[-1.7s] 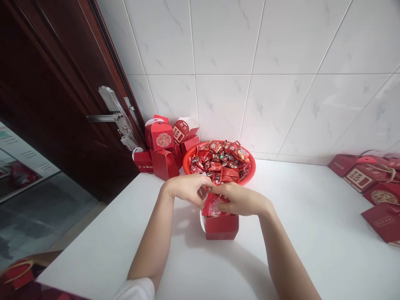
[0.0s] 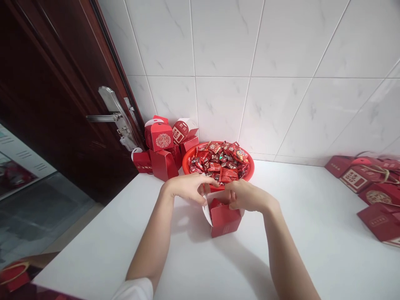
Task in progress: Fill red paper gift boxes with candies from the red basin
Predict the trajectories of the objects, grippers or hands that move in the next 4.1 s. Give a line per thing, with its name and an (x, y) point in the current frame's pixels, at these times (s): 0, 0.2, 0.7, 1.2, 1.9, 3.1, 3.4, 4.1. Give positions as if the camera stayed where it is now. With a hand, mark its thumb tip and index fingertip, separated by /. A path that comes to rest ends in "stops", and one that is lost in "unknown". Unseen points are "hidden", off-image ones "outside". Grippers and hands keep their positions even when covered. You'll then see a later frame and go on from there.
red gift box with gold characters: (224, 216) (226, 215) (233, 220) (235, 226) (234, 226) (245, 227) (251, 223) (244, 207)
left hand: (204, 205)/(219, 191) (207, 205)/(220, 201) (230, 213)/(222, 215) (239, 214)/(225, 215) (226, 205)/(230, 209) (240, 216)/(239, 212) (239, 220)/(241, 208) (238, 217)/(235, 200)
right hand: (235, 205)/(231, 205) (235, 202)/(232, 196) (239, 206)/(236, 191) (247, 215)/(245, 211) (232, 237)/(232, 212) (247, 236)/(242, 209) (251, 232)/(247, 204) (238, 216)/(242, 204)

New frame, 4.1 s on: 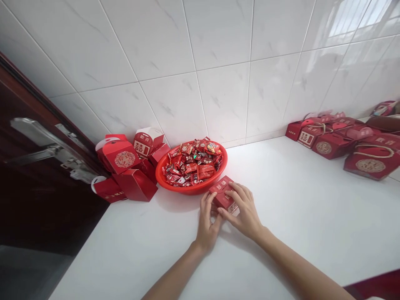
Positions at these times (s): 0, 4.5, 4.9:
left hand: (221, 208)/(216, 193) (244, 273)/(249, 262) (214, 227)/(215, 202)

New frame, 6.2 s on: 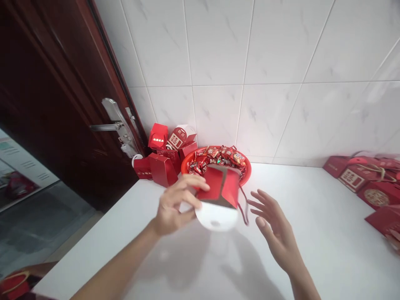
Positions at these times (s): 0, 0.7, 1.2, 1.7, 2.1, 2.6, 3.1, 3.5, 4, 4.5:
red gift box with round gold emblem and cord handles: (219, 196) (233, 219) (228, 220) (225, 217) (220, 217) (216, 227) (217, 223) (214, 220) stops
left hand: (202, 204)/(199, 211) (225, 218)/(233, 214) (222, 216)/(214, 222) (210, 209)/(215, 211) (217, 223)/(219, 201) (215, 259)/(220, 213) (216, 248)/(220, 209) (210, 202)/(213, 198) (213, 174)/(218, 166) (215, 157)/(214, 163)
right hand: (258, 215)/(256, 192) (247, 218)/(245, 199) (248, 219)/(243, 201) (250, 213)/(242, 204) (233, 223)/(230, 207) (221, 242)/(223, 210) (232, 225)/(232, 205) (243, 217)/(241, 206) (249, 213)/(244, 209) (247, 214)/(242, 210)

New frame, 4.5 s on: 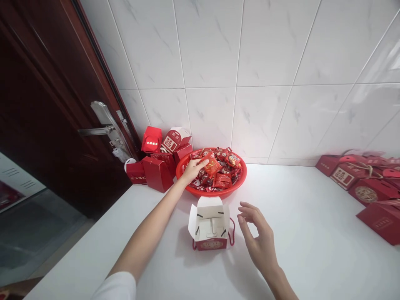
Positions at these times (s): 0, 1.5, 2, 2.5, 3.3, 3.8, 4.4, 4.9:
plain red snack packet with gold print: (211, 167) (240, 209) (247, 215) (253, 221) (255, 221) (256, 219) (264, 218) (262, 218)
patterned red snack packet with gold edges: hidden hidden (203, 149) (206, 153) (215, 166) (225, 180) (246, 204) (244, 205)
left hand: (209, 160)/(209, 165) (236, 212)/(233, 207) (230, 191)/(232, 188) (205, 161)/(209, 152) unknown
right hand: (242, 217)/(238, 213) (253, 209)/(247, 216) unknown

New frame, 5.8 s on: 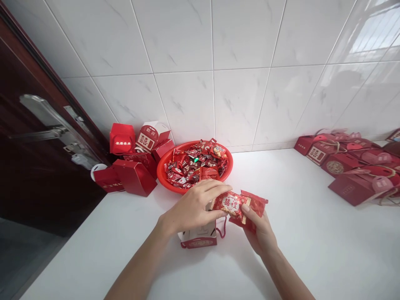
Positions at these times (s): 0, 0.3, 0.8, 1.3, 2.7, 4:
plain red snack packet with gold print: (251, 209) (251, 210) (251, 210) (250, 210) (241, 221) (253, 216)
patterned red snack packet with gold edges: (231, 204) (230, 206) (231, 209) (231, 191) (240, 203) (238, 210)
left hand: (226, 212)/(235, 192) (226, 212)/(236, 196) (228, 216)/(237, 199) (225, 190)/(221, 205) (230, 210)/(233, 188) (201, 160)/(203, 157)

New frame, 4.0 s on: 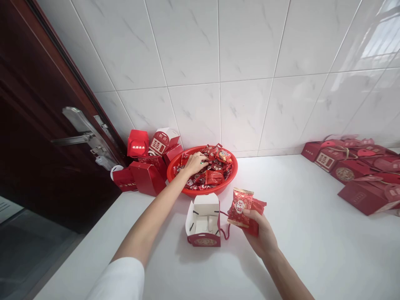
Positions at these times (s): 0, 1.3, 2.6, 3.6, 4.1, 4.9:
plain red snack packet with gold print: (255, 216) (254, 214) (259, 214) stops
patterned red snack packet with gold edges: (240, 208) (240, 207) (247, 202) (248, 203) (248, 203) (245, 203)
small red and white candy: hidden hidden (232, 193) (232, 201) (232, 201) (228, 203)
left hand: (207, 163)/(209, 161) (210, 167)/(218, 163) (230, 194)/(235, 188) (205, 163)/(208, 161) (200, 161)/(203, 157) (206, 163)/(203, 161)
right hand: (243, 208)/(238, 202) (242, 207)/(240, 203) (247, 200)/(243, 191) (245, 201)/(242, 194) (245, 201)/(242, 194) (242, 202)/(239, 195)

